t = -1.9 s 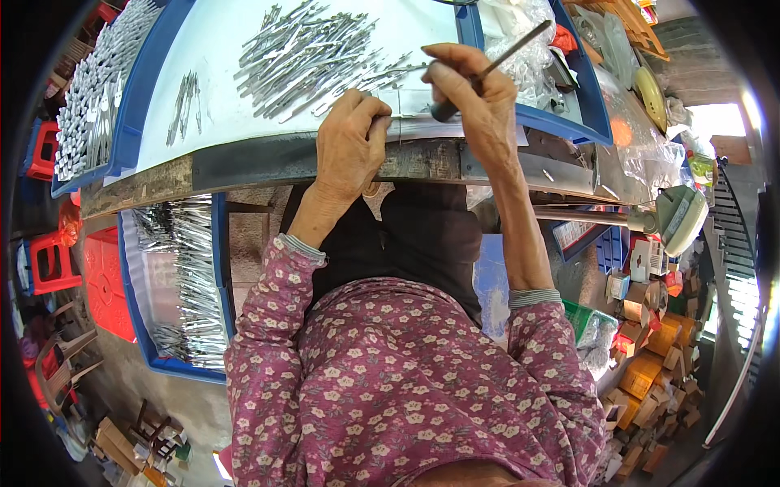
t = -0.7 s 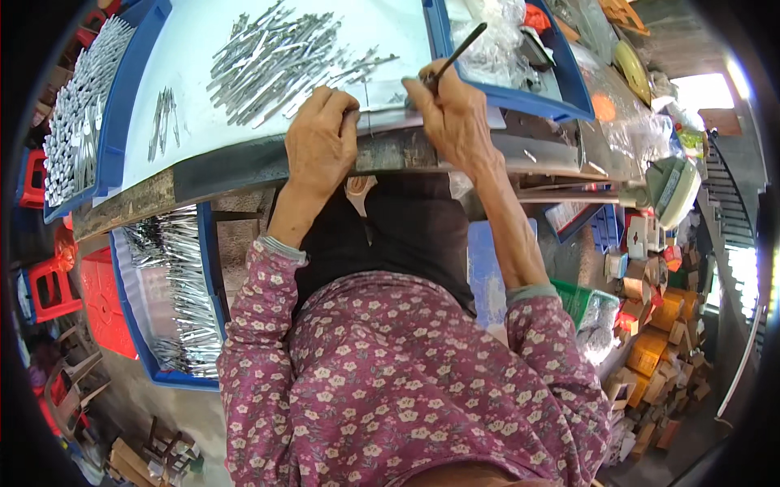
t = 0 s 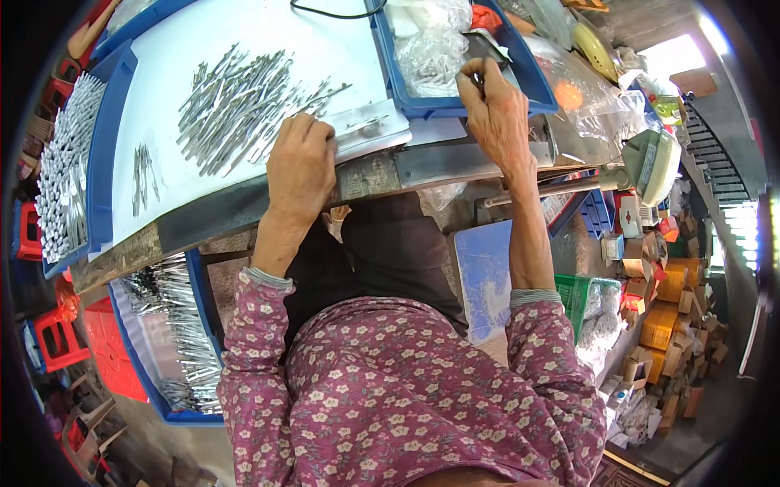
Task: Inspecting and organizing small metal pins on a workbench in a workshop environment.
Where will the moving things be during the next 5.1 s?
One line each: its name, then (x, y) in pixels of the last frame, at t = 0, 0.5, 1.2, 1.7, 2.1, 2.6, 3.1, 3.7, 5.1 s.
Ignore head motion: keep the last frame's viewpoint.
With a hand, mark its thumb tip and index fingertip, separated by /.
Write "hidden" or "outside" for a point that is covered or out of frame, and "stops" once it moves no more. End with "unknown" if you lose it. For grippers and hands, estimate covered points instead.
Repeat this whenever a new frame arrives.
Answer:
dark-handled screwdriver: (477, 78) (430, 68) (425, 69) (431, 68) (449, 56) (440, 76) (412, 82) (398, 96) (363, 187)
thin metal strip: (345, 131) (200, 163) (148, 173) hidden hidden hidden hidden hidden hidden
thin metal strip: hidden hidden hidden hidden hidden (209, 137) (293, 139) (337, 152) (327, 174)
small white plastic sleeve: hidden hidden hidden hidden hidden (411, 95) (380, 109) (370, 126) (338, 171)
left hand: (332, 141)/(331, 134) (195, 171)/(193, 166) (154, 185)/(152, 184) (213, 132)/(211, 128) (213, 142)/(210, 139) (206, 145)/(203, 144) (278, 149)/(282, 143) (335, 160)/(333, 155) (344, 181)/(344, 150)
right hand: (463, 79)/(467, 74) (450, 80)/(446, 75) (446, 84)/(448, 79) (449, 84)/(451, 79) (454, 73)/(460, 65) (412, 92)/(414, 84) (379, 110)/(370, 84) (373, 128)/(364, 114) (370, 176)/(346, 170)

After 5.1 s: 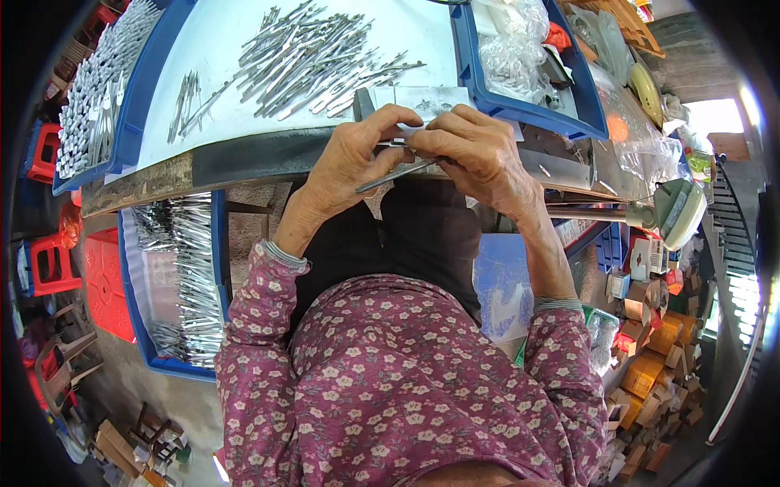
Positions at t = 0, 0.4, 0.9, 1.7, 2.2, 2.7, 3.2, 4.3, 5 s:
dark-handled screwdriver: (429, 163) (429, 164) (444, 156) (483, 69) (473, 67) (493, 73) (513, 97) (501, 72) (501, 72)
thin metal strip: (395, 142) (394, 143) (403, 135) (412, 114) (408, 115) (412, 113) (412, 114) (221, 118) (184, 114)
left hand: (408, 153)/(417, 123) (410, 154)/(419, 125) (412, 147)/(424, 118) (395, 115)/(395, 109) (398, 115)/(396, 111) (399, 114)/(396, 111) (396, 112)/(395, 106) (216, 124)/(213, 119) (187, 121)/(185, 121)
right hand: (436, 155)/(418, 142) (436, 157)/(419, 146) (457, 150)/(425, 136) (440, 77)/(434, 63) (441, 81)/(448, 73) (456, 78)/(469, 76) (478, 91)/(481, 96) (517, 89)/(513, 82) (516, 87)/(522, 83)

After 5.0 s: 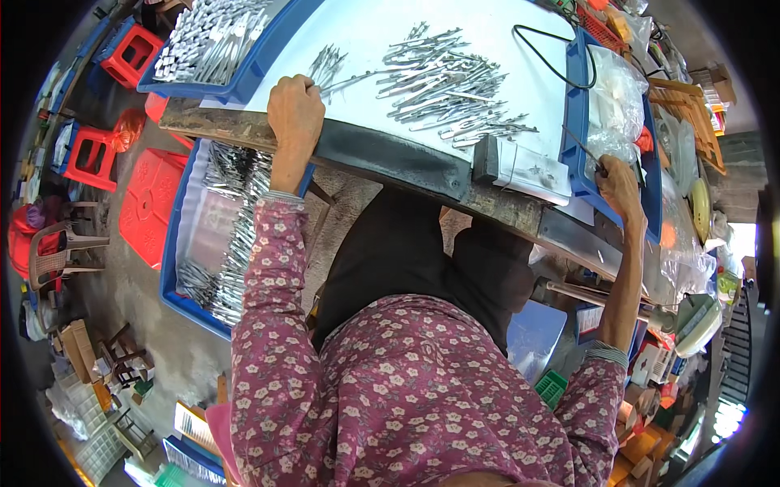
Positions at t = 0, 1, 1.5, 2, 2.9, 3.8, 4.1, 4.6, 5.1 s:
dark-handled screwdriver: (592, 158) (607, 162) (638, 182) (618, 224) (592, 240) (576, 234) (575, 233) (552, 210) (518, 225)
small white plastic sleeve: hidden hidden (609, 173) (587, 212) (559, 230) (544, 228) (542, 231) (519, 210) (484, 220)
left hand: (313, 88)/(310, 87) (325, 94)/(328, 85) (327, 93)/(331, 86) (428, 262)/(437, 254) (445, 337)/(462, 338) (444, 320)/(466, 313) (462, 322)/(452, 313) (447, 284)/(439, 278) (395, 244)/(398, 231)
right hand: (601, 176)/(606, 174) (610, 177)/(611, 166) (613, 185)/(610, 168) (591, 217)/(585, 202) (561, 238)/(558, 225) (547, 238)/(541, 225) (544, 242)/(540, 228) (524, 223)/(519, 213) (489, 230)/(483, 221)

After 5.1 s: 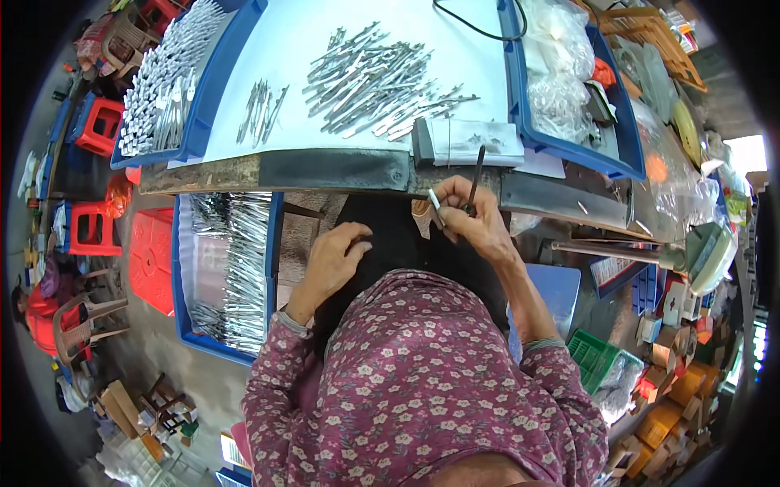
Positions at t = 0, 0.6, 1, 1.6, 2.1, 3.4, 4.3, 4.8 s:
dark-handled screwdriver: (472, 198) (495, 183) (504, 170) (510, 164) (534, 158) (476, 206) (484, 146) (518, 101)
thin metal strip: hidden hidden hidden (354, 99) (359, 96) (441, 156) (451, 139) (458, 145)
small white plastic sleeve: (435, 202) (451, 185) (460, 169) (471, 158) (484, 164) (453, 163) hidden hidden
left hand: (364, 245)/(364, 233) (350, 102)/(347, 97) (345, 105)/(345, 100) (353, 102)/(347, 101) (348, 104)/(348, 102) (437, 142)/(442, 153) (447, 145)/(448, 139) (444, 146)/(443, 140)
right hand: (442, 211)/(434, 204) (453, 202)/(449, 184) (461, 184)/(458, 166) (470, 172)/(464, 142) (503, 154)/(499, 153) (477, 186)/(469, 169) (493, 151)/(481, 135) (482, 102)/(475, 88)

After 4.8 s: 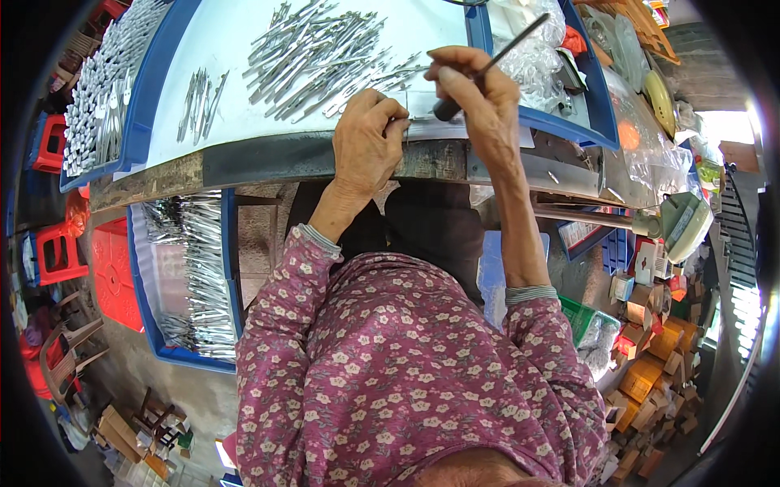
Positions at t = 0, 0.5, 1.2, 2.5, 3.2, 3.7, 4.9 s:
dark-handled screwdriver: (485, 69) (519, 96) (512, 100) (515, 72) (564, 76) (512, 95) (478, 168)
thin metal strip: (417, 119) (420, 119) (421, 120) (229, 103) hidden hidden hidden
small white plastic sleeve: hidden hidden hidden hidden (536, 79) (478, 105) (434, 141)
left hand: (401, 122)/(400, 115) (402, 120)/(400, 120) (401, 121)/(401, 119) (223, 116)/(221, 115) (259, 87)/(262, 81) (311, 70)/(317, 60) (406, 135)/(421, 113)
right hand: (443, 72)/(435, 57) (452, 84)/(466, 75) (476, 96)/(486, 99) (527, 90)/(533, 85) (537, 80)/(540, 74) (477, 103)/(484, 103) (458, 158)/(455, 142)

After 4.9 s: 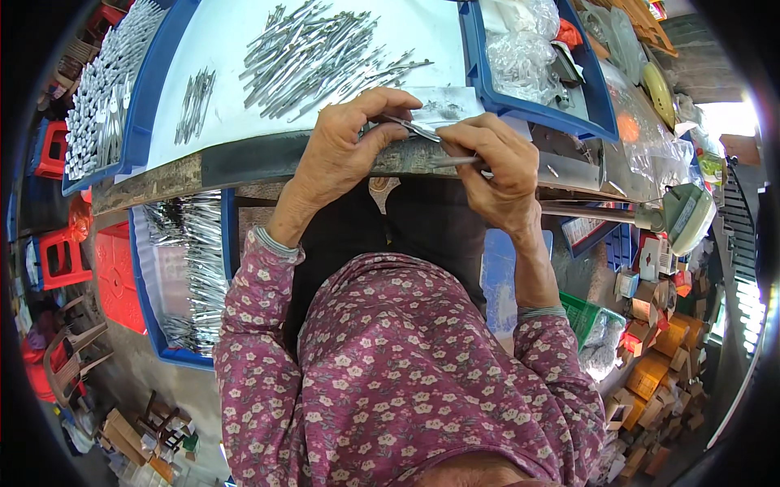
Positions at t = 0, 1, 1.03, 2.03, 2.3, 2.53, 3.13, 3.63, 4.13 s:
dark-handled screwdriver: (473, 159) (443, 122) (440, 120) (434, 92) (491, 79) (476, 100) (560, 100) (501, 65) (502, 60)
thin metal strip: (402, 122) (411, 114) (411, 113) (409, 119) (412, 117) (415, 117) (426, 115) (332, 107) (235, 110)
left hand: (400, 130)/(414, 107) (394, 116)/(398, 105) (396, 117)/(396, 107) (399, 118)/(398, 115) (398, 118)/(396, 117) (396, 119)/(394, 118) (409, 118)/(412, 111) (326, 111)/(323, 105) (232, 115)/(230, 115)
right hand: (453, 151)/(449, 134) (462, 123)/(446, 109) (460, 122)/(445, 109) (428, 90)/(445, 83) (455, 84)/(467, 82) (471, 84)/(488, 81) (548, 97)/(550, 92) (513, 77)/(506, 64) (519, 76)/(513, 65)

